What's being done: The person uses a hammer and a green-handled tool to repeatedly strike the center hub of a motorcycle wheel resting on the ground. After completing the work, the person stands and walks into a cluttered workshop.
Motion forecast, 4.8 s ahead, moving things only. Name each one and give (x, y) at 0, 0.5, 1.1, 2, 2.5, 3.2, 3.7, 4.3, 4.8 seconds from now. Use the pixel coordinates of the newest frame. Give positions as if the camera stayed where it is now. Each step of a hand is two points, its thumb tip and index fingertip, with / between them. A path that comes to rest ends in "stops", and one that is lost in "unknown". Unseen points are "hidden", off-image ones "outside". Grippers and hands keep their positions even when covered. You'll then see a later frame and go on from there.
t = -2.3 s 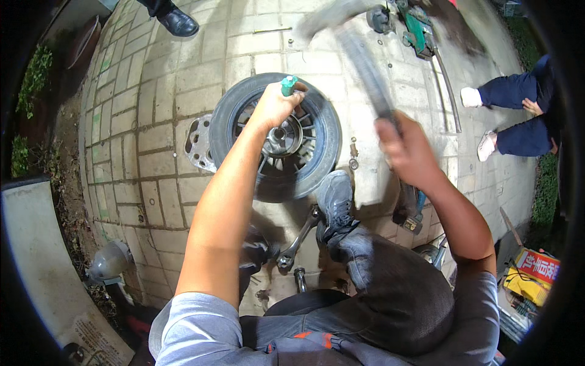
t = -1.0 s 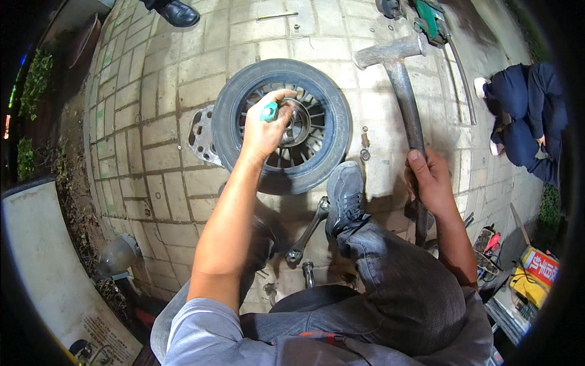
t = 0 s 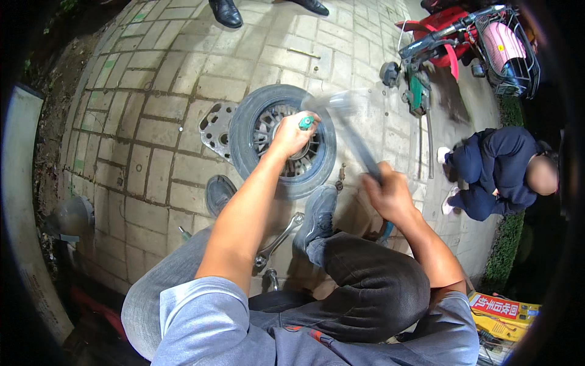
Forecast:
metal hammer: (355, 142) (384, 138) (371, 183) (376, 169) (374, 165) (368, 149) (367, 145) (422, 122) (367, 104)
green-handled screwdriver: (305, 124) (296, 96) (214, 84) (307, 105) (310, 111) (313, 117) (313, 109) (306, 95) (308, 99)
left hand: (315, 126)/(316, 120) (316, 101)/(315, 92) (209, 48)/(219, 49) (323, 114)/(326, 112) (324, 118)/(325, 117) (327, 122)/(328, 121) (326, 117)/(327, 116) (314, 103)/(315, 104) (316, 107)/(319, 107)
right hand: (364, 177)/(377, 176) (382, 172)/(386, 184) (373, 197)/(373, 210) (379, 188)/(379, 198) (378, 186)/(378, 195) (375, 170)/(377, 180) (373, 170)/(375, 180) (420, 163)/(419, 174) (375, 137)/(374, 148)

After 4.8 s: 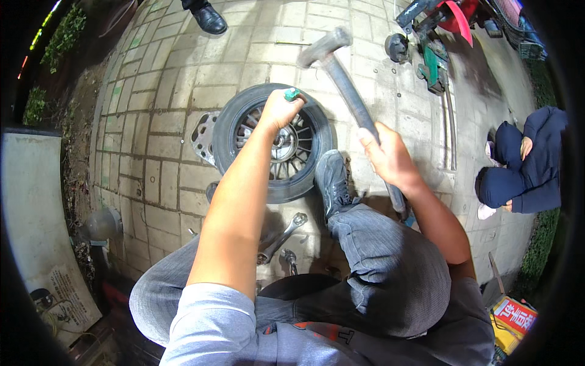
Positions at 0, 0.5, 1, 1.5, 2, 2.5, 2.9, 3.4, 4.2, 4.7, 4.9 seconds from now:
metal hammer: (348, 91) (365, 71) (366, 87) (375, 105) (338, 104) (312, 130) (326, 108) (326, 79) (378, 145) (392, 172) (356, 176)
green-handled screwdriver: (291, 95) (299, 94) (301, 95) (267, 108) (271, 117) (272, 121) (276, 115) (278, 112) (315, 160) (320, 154) (315, 151)
left hand: (300, 102)/(306, 101) (309, 101)/(307, 102) (311, 101)/(308, 103) (280, 108)/(286, 103) (283, 115)/(287, 110) (283, 119)/(284, 112) (286, 115)/(289, 110) (288, 114)/(289, 107) (316, 158)/(322, 144) (321, 152)/(325, 140) (317, 150)/(320, 139)
right hand: (360, 132)/(365, 144) (383, 107)/(384, 124) (396, 107)/(391, 124) (388, 141)/(396, 157) (362, 145)/(380, 154) (343, 161)/(362, 155) (350, 144)/(370, 142) (352, 121)/(372, 119) (382, 181)/(388, 187) (378, 203)/(379, 197) (360, 205)/(369, 203)

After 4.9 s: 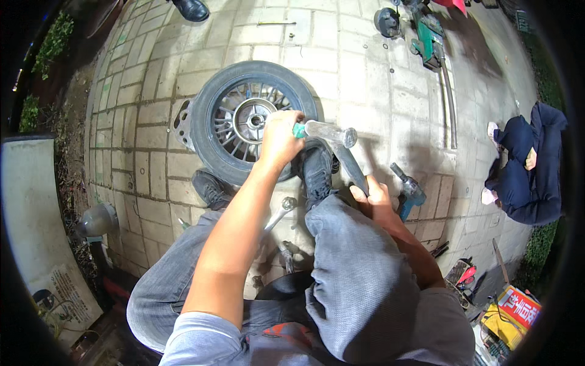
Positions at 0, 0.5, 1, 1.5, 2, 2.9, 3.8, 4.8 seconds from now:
metal hammer: (346, 157) (345, 177) (355, 175) (391, 177) (343, 167) (384, 160) (333, 184) (340, 175)
green-handled screwdriver: (299, 131) (298, 136) (299, 133) (300, 129) (294, 126) (310, 146) (280, 153) (286, 151)
left hand: (301, 130)/(304, 118) (302, 135)/(302, 120) (311, 128)/(298, 130) (308, 125)/(299, 124) (299, 127)/(294, 121) (312, 146)/(311, 140) (291, 144)/(283, 144) (291, 150)/(286, 144)
right hand: (350, 189)/(361, 187) (347, 201)/(356, 198) (347, 202)/(356, 198) (356, 196)/(358, 196) (348, 196)/(359, 192) (375, 196)/(380, 199) (346, 202)/(359, 190) (350, 201)/(363, 191)

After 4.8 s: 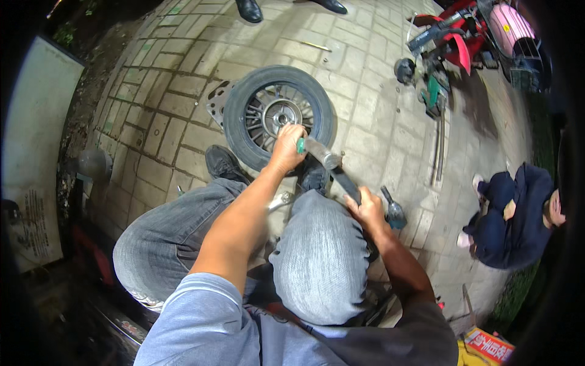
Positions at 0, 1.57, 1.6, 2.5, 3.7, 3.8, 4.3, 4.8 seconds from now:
metal hammer: (340, 176) (366, 151) (365, 150) (365, 29) (363, 94) (364, 87) (325, 91) (430, 24)
green-handled screwdriver: (301, 145) (296, 90) (296, 91) (296, 86) (279, 87) (270, 93) (278, 103) (278, 100)
left hand: (305, 146)/(303, 138) (304, 96)/(293, 90) (304, 98)/(294, 92) (303, 89)/(298, 87) (291, 89)/(289, 89) (284, 89)/(284, 90) (288, 100)/(288, 99) (286, 98)/(284, 99)
right hand: (344, 198)/(356, 193) (362, 180)/(370, 185) (362, 178)/(369, 184) (376, 54)/(377, 82) (371, 123)/(376, 144) (374, 118)/(379, 138) (343, 126)/(356, 138) (395, 80)/(376, 81)

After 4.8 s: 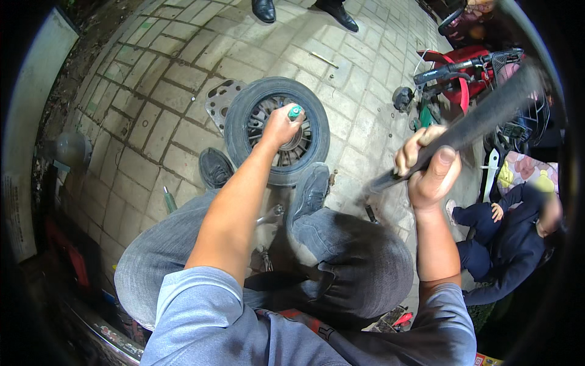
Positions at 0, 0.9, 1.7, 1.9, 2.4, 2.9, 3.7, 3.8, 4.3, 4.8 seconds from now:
metal hammer: (484, 117) (384, 162) (452, 166) (355, 156) (383, 157) (367, 147) (352, 139) (360, 137) (352, 150) (379, 133)
green-handled screwdriver: (294, 113) (320, 109) (320, 117) (310, 132) (278, 108) (286, 118) (307, 115) (307, 119) (302, 126) (295, 99)
left hand: (304, 113)/(300, 113) (322, 117)/(320, 116) (321, 123)/(324, 122) (313, 134)/(317, 130) (299, 110)/(300, 105) (306, 120)/(306, 116) (316, 118)/(316, 114) (312, 117)/(313, 113) (308, 121)/(309, 114) (312, 104)/(313, 100)
right hand: (448, 155)/(423, 140) (381, 191)/(378, 205) (427, 171)/(409, 177) (357, 181)/(355, 195) (379, 182)/(373, 195) (368, 178)/(364, 192) (370, 164)/(381, 161) (366, 164)/(377, 167) (360, 170)/(372, 174) (379, 167)/(381, 180)

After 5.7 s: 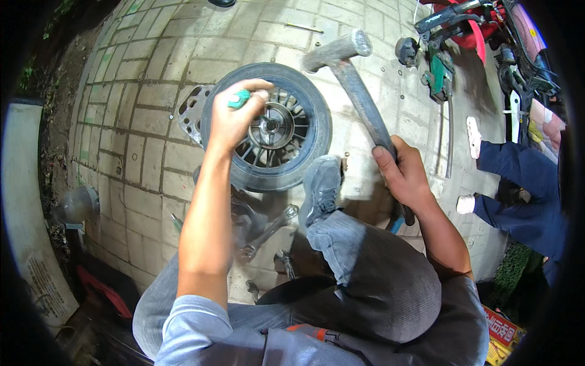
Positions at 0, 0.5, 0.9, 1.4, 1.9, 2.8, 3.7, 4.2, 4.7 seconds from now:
metal hammer: (364, 102) (397, 139) (399, 128) (396, 130) (395, 139) (390, 125) (436, 73) (432, 88) (367, 99)
green-handled screwdriver: (239, 100) (218, 85) (253, 57) (287, 77) (292, 92) (306, 98) (308, 85) (315, 84) (315, 83)
left hand: (262, 95)/(267, 88) (186, 63)/(204, 47) (270, 66)/(273, 64) (315, 88)/(310, 89) (311, 100)/(316, 99) (320, 103)/(321, 99) (314, 91)/(312, 85) (319, 88)/(314, 85) (321, 86)/(316, 85)
right hand: (374, 148)/(381, 158) (398, 164)/(398, 176) (402, 153)/(402, 166) (399, 152)/(398, 163) (399, 162)/(397, 174) (393, 156)/(391, 165) (418, 116)/(407, 133) (426, 122)/(411, 138) (380, 130)/(388, 135)

